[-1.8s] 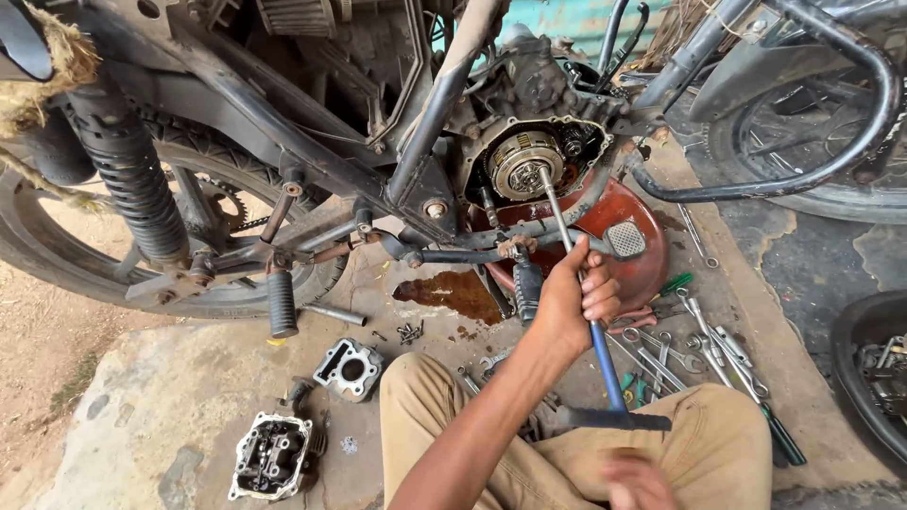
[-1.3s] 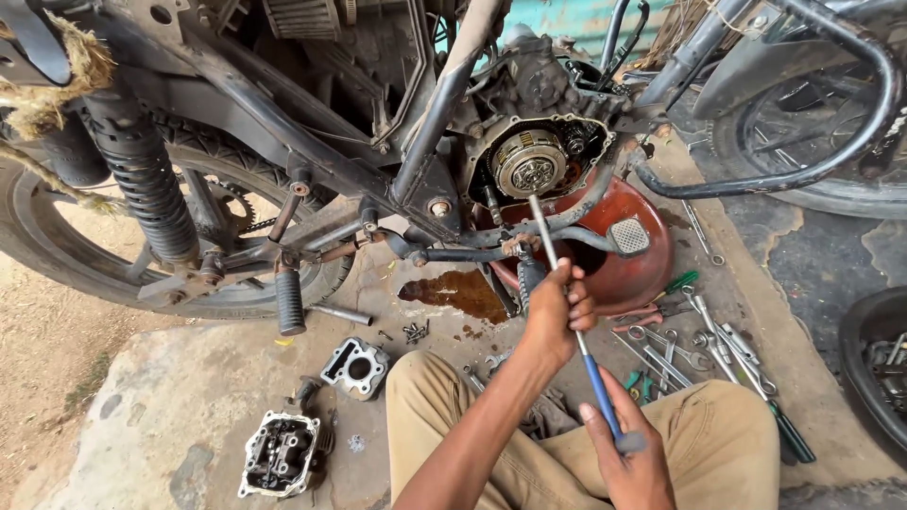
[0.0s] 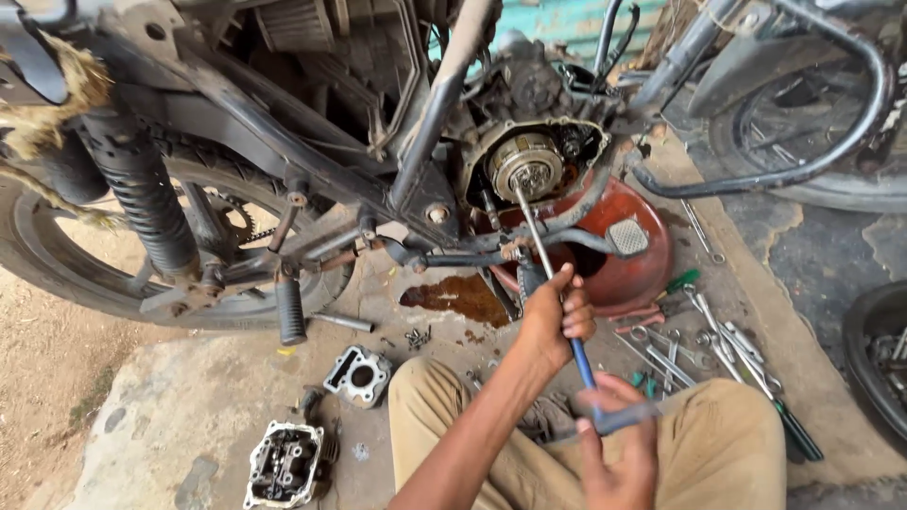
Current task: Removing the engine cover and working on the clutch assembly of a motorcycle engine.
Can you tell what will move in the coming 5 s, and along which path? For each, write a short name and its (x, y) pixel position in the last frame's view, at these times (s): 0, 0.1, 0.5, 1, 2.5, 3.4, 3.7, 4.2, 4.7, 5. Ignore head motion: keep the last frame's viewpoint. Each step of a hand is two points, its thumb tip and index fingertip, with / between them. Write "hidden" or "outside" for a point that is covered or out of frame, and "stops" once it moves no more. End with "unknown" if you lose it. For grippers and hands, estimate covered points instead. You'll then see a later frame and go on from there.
T-handle socket wrench with blue grip: (561, 312) (560, 303) (563, 304) (563, 307) (568, 304) (566, 312) (585, 318) (594, 293) stops
left hand: (565, 262)/(572, 280) (565, 259)/(571, 278) (569, 255)/(575, 274) (569, 261)/(574, 281) (553, 246)/(565, 269) (554, 247)/(567, 267) (563, 259)/(584, 270) (575, 239)/(601, 241) (589, 246)/(604, 263) (593, 245)/(606, 262)
right hand: (597, 411)/(576, 392) (585, 433)/(575, 411) (597, 427)/(579, 399) (587, 438)/(587, 423) (596, 424)/(593, 405) (589, 471)/(579, 451) (580, 424)/(608, 375) (622, 379)/(599, 342) unknown

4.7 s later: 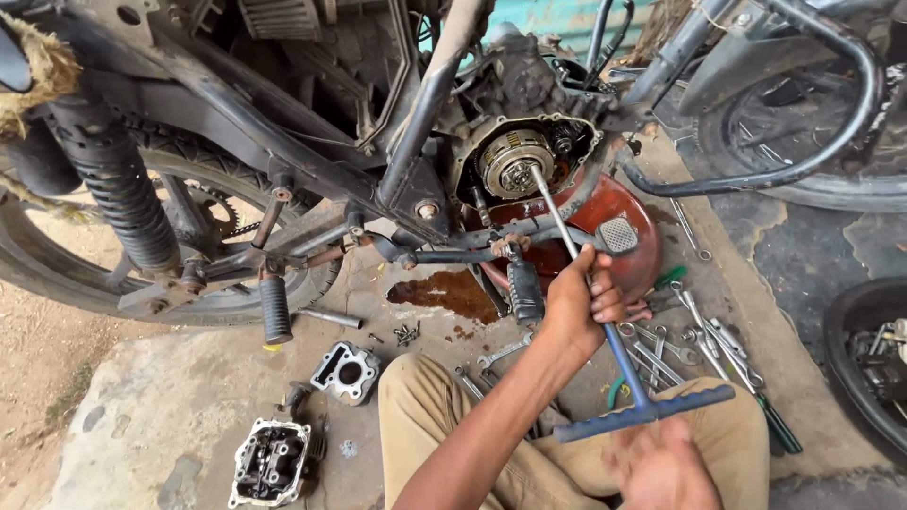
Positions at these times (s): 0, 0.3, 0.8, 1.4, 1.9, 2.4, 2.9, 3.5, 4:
T-handle socket wrench with blue grip: (592, 292) (596, 294) (597, 295) (599, 294) (589, 296) (600, 292) (608, 289) (560, 319) (558, 318)
left hand: (589, 251)/(604, 269) (593, 251)/(606, 268) (594, 258)/(605, 273) (604, 261)/(609, 278) (603, 266)/(607, 281) (611, 256)/(612, 275) (610, 250)/(614, 272) (554, 272)/(561, 297) (551, 274)/(560, 300)

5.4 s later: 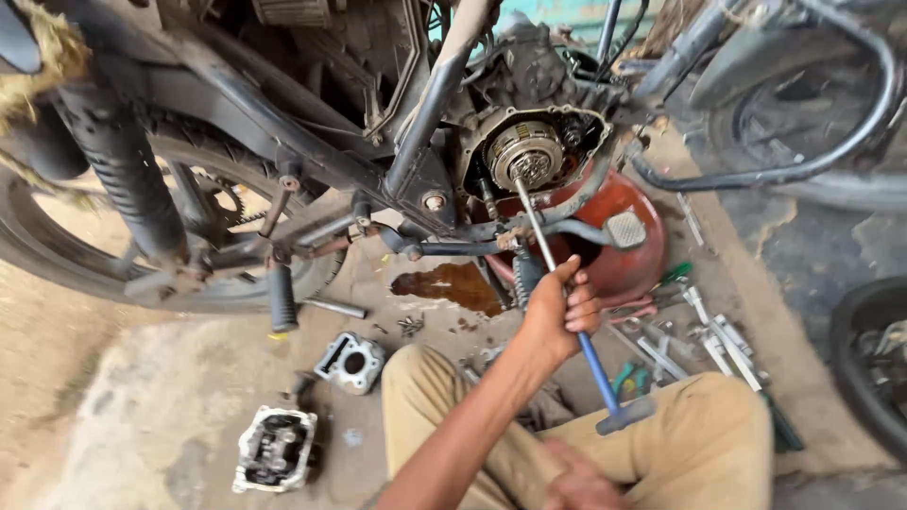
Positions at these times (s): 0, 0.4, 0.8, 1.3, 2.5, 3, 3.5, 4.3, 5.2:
T-handle socket wrench with blue grip: (570, 300) (570, 313) (565, 294) (565, 315) (597, 309) (600, 300) (592, 305) (601, 298) (598, 295)
left hand: (571, 265)/(574, 287) (571, 263)/(572, 288) (580, 266)/(580, 289) (571, 261)/(570, 287) (582, 256)/(594, 273) (589, 258)/(605, 274) (575, 253)/(591, 273) (576, 242)/(594, 262) (607, 257)/(613, 281)
right hand: (633, 463)/(584, 441) (582, 491)/(574, 438) (597, 450)/(613, 419) (634, 461)/(660, 401) (628, 430)/(616, 394) (635, 480)/(612, 438) unknown

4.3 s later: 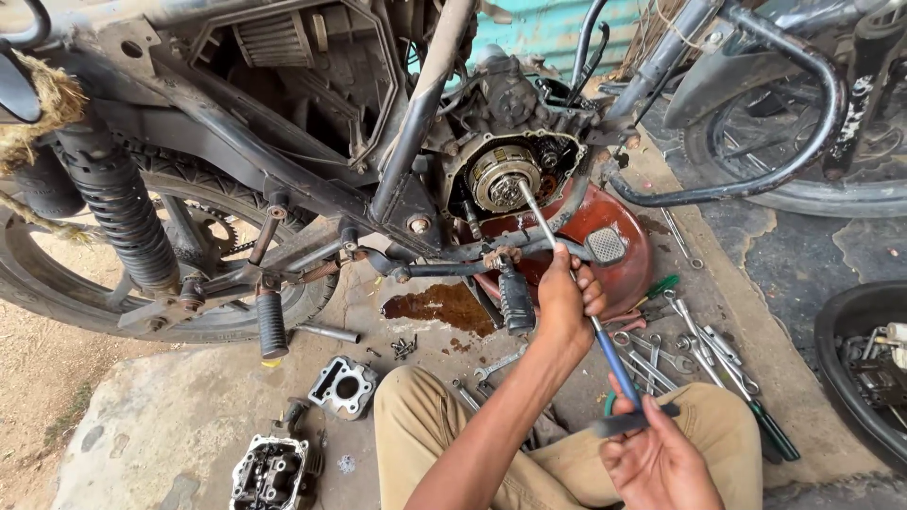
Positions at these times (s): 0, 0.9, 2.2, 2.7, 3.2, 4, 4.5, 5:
T-handle socket wrench with blue grip: (584, 302) (581, 299) (584, 299) (578, 307) (562, 311) (547, 315) (545, 324) (557, 323)
left hand: (557, 248)/(575, 266) (588, 261)/(594, 284) (580, 248)/(584, 271) (569, 244)/(573, 268) (537, 251)/(554, 270) (542, 268)/(554, 293) (534, 266)/(544, 290) (538, 267)/(555, 289)
right hand: (653, 406)/(626, 385) (669, 437)/(660, 422) (605, 484)/(611, 469) (591, 504)/(596, 482) unknown

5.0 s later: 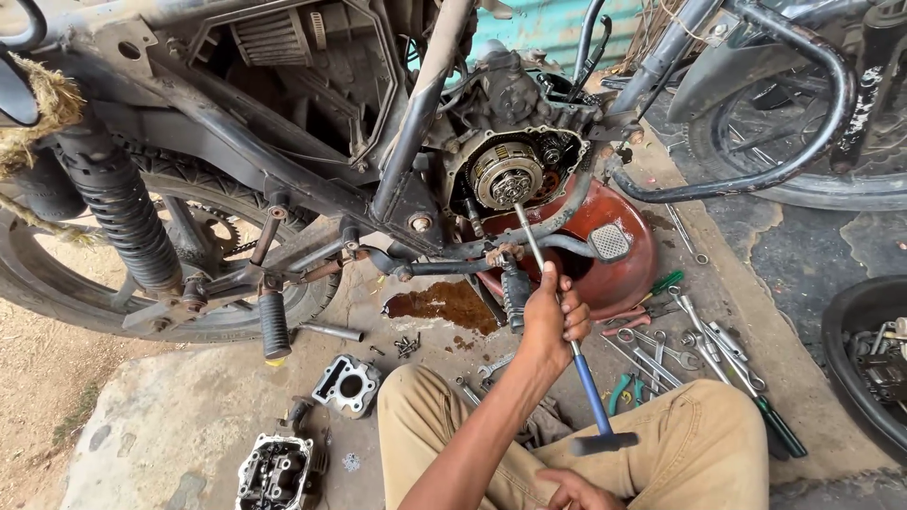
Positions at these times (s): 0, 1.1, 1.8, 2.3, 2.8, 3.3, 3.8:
left hand: (545, 265)/(562, 287) (559, 269)/(569, 291) (567, 269)/(573, 289) (567, 267)/(571, 289) (556, 260)/(565, 282) (544, 256)/(560, 279) (546, 252)/(556, 272)

